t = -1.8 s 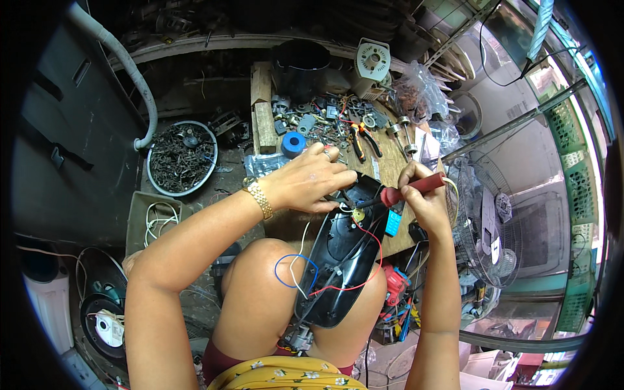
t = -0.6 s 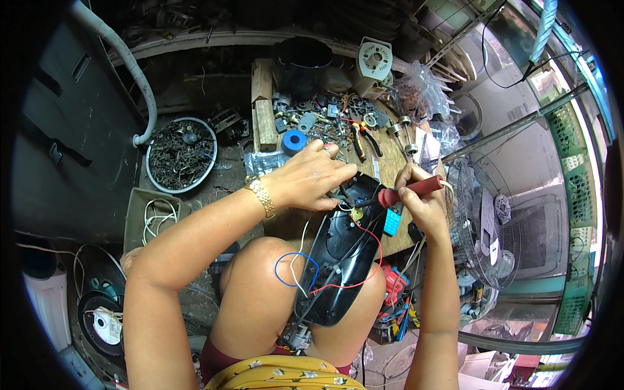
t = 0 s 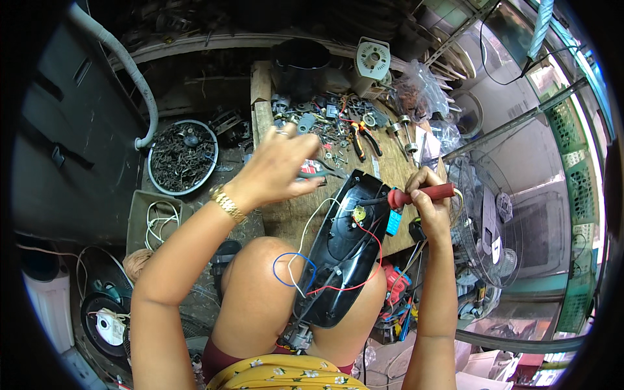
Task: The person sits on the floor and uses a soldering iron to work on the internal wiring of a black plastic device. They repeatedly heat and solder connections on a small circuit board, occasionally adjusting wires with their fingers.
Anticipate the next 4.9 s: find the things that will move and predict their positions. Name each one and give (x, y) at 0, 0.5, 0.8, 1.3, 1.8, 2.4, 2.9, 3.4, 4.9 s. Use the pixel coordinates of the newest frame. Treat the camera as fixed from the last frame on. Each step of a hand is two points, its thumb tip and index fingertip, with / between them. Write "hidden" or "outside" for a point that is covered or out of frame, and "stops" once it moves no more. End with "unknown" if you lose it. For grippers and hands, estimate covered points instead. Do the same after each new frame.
red-handled soldering iron: (408, 197) (403, 196) (404, 199) (398, 206) (402, 201) (402, 198) (475, 199) (441, 198) (380, 240)
small teal-handled pliers: (320, 172) (221, 192) (204, 216) (204, 233) (198, 235) (211, 241) (224, 264) stops
blue wire: (289, 254) (289, 254) (289, 254) (289, 254) (289, 254) (289, 254) (289, 254) (289, 254) (329, 265)
white wire: (304, 230) (304, 230) (304, 230) (304, 230) (304, 230) (304, 230) (304, 230) (331, 200) (315, 245)
left hand: (314, 180)/(309, 155) (220, 192)/(219, 195) (213, 211)/(212, 216) (213, 229)/(208, 235) (208, 241)/(200, 236) (216, 248)/(207, 242) (207, 215)/(204, 204) (322, 195)/(317, 183) (328, 270)/(318, 266)
right hand: (411, 192)/(411, 193) (404, 192)/(406, 193) (404, 196)/(406, 196) (400, 208)/(403, 206) (407, 201)/(409, 201) (408, 197)/(410, 195) (464, 204)/(468, 200) (418, 209)/(430, 208) (339, 270)/(369, 266)

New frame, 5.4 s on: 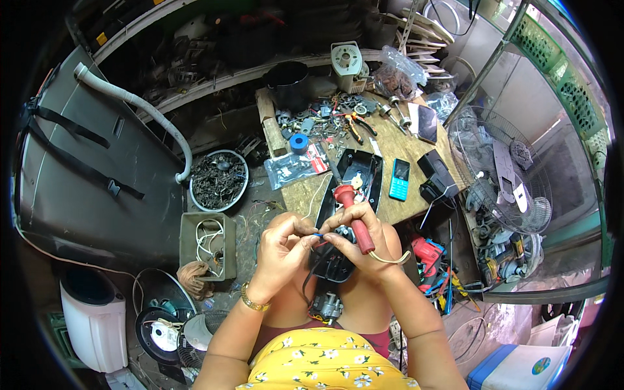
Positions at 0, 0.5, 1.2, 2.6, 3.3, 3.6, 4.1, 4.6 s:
red-handled soldering iron: (349, 203) (347, 216) (354, 222) (359, 219) (378, 216) (387, 219) (393, 166) (384, 169)
blue wire: (319, 235) (315, 248) (319, 249) (325, 250) (329, 249) (327, 239) (328, 220) (326, 251)
red wire: (323, 245) (319, 249) (321, 247) hidden (337, 250) (340, 249) (361, 229) (361, 229)
left hand: (313, 235)/(312, 233) (311, 252)/(305, 249) (316, 251)/(309, 251) (326, 254)/(318, 250) (298, 243)/(298, 234) (305, 229)/(306, 224) (327, 233)/(330, 231) (344, 200)/(344, 214)
right hand: (326, 238)/(339, 222) (321, 249)/(335, 241) (325, 255)/(344, 256) (330, 247)/(355, 241) (345, 246)/(370, 239) (351, 245)/(376, 243) (352, 203)/(384, 190) (355, 197)/(375, 195)

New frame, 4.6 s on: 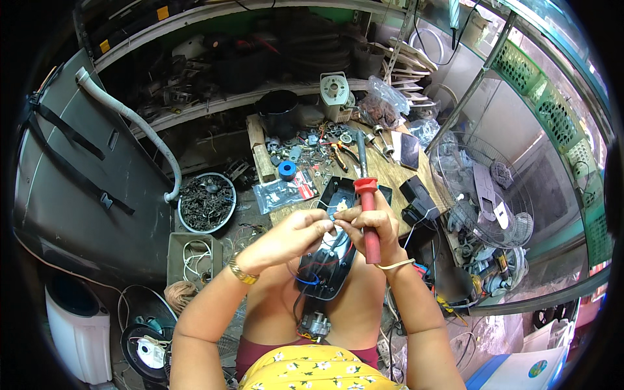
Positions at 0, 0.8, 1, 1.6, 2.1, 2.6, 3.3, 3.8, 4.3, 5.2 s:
red-handled soldering iron: (367, 195) (381, 185) (379, 186) (380, 188) (383, 186) (381, 186) (382, 177) (367, 145) (362, 165) (357, 169)
blue wire: (314, 271) (321, 253) (322, 253) (319, 253) (312, 262) (314, 261) (312, 252) (315, 246) stops
left hand: (330, 223)/(330, 237) (334, 215)/(333, 222) (333, 217)/(328, 220) (334, 213)/(333, 225) (328, 211)/(326, 220) (331, 215)/(330, 221) (325, 209)/(322, 208) (321, 203)/(315, 202) (323, 202)/(316, 201) (327, 203)/(321, 203)
right hand: (340, 221)/(359, 219) (347, 212)/(374, 207) (345, 219)/(373, 208) (345, 214)/(375, 209) (342, 220)/(370, 208) (349, 211)/(375, 207) (358, 202)/(377, 194) (373, 128)/(371, 137) (358, 148)/(360, 157) (352, 156)/(357, 162)

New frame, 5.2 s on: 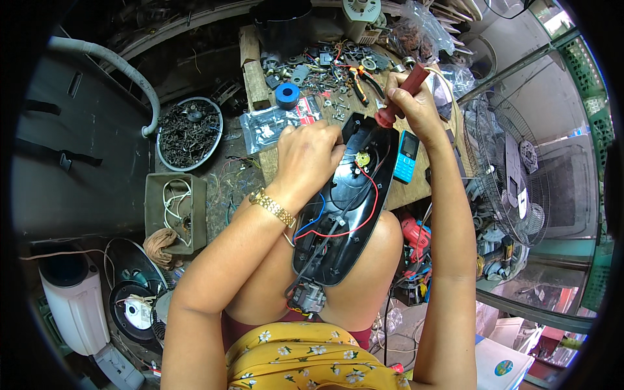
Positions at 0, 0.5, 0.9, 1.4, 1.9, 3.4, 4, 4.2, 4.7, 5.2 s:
red-handled soldering iron: (392, 110) (386, 110) (387, 114) (394, 111) (396, 112) (404, 109) (424, 79) (434, 93) (422, 116) (424, 122)
left hand: (341, 149)/(333, 147) (341, 149)/(332, 146) (342, 147)/(331, 142) (342, 148)/(333, 144) (344, 150)/(335, 145) (347, 150)/(341, 145) (349, 153)/(345, 148) (348, 154)/(345, 150) (348, 150)/(348, 145) (353, 148)/(350, 145)
right hand: (390, 91)/(393, 101) (380, 94)/(385, 103) (382, 103)/(388, 108) (397, 100)/(395, 107) (397, 99)/(397, 106) (409, 95)/(408, 102) (440, 85)/(435, 77) (446, 105)/(443, 85) (404, 122)/(408, 123) (409, 128)/(413, 128)

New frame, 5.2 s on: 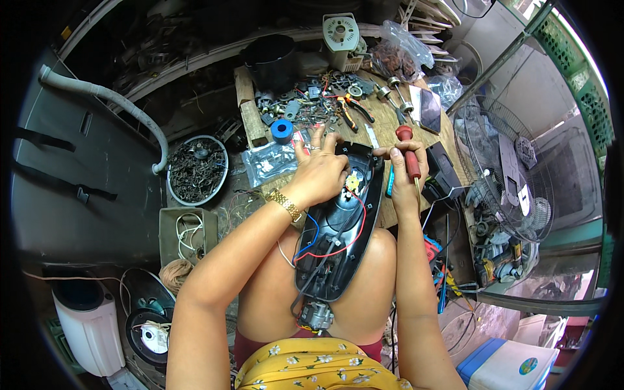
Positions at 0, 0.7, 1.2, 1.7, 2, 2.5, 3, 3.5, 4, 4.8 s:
red-handled soldering iron: (406, 140) (406, 143) (379, 130) (356, 140) (348, 146) (352, 138) (386, 137) (375, 144) (367, 146) (367, 131)
blue wire: (317, 224) (317, 224) (315, 228) (322, 234) (323, 236) (323, 236) (315, 228) (310, 228) stops
left hand: (345, 174)/(342, 171) (347, 174)/(344, 170) (339, 175)/(335, 174) (340, 179)/(337, 175) (339, 179)/(336, 178) (341, 181)/(336, 175) (343, 176)/(347, 169) (339, 184)/(341, 175) (336, 182)/(334, 175) (340, 165)/(332, 158)
right hand: (392, 148)/(397, 147) (392, 151)/(395, 150) (366, 152)/(373, 146) (363, 172)/(354, 157) (359, 177)/(345, 159) (356, 172)/(347, 155) (368, 167)/(376, 154) (366, 173)/(365, 158) (360, 174)/(358, 161) (357, 165)/(359, 144)

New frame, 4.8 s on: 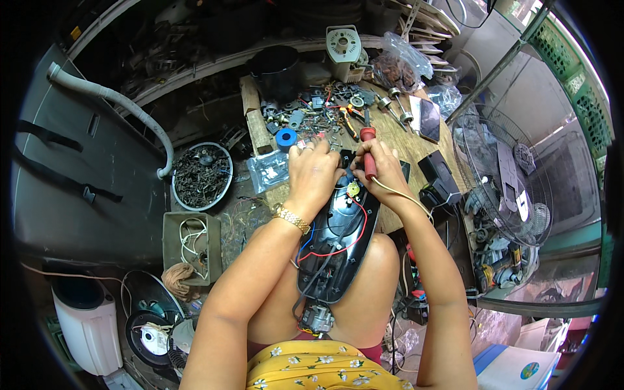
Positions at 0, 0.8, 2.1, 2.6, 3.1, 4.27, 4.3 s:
red-handled soldering iron: (369, 140) (359, 140) (363, 139) (364, 139) (366, 140) (374, 139) (383, 138)
blue wire: (311, 233) (346, 178) (347, 170) (345, 169) (338, 169) (317, 202) (317, 202)
left hand: (342, 172)/(335, 166) (340, 181)/(350, 179) (348, 185)/(345, 177) (338, 188)/(340, 180) (342, 194)/(345, 183) (298, 186)/(303, 172) (289, 184)/(294, 172)
right hand: (359, 173)/(360, 153) (350, 171)/(353, 150) (355, 170)/(357, 148) (355, 171)/(357, 149) (356, 171)/(358, 150) (364, 165)/(373, 150) (369, 163)/(378, 149)

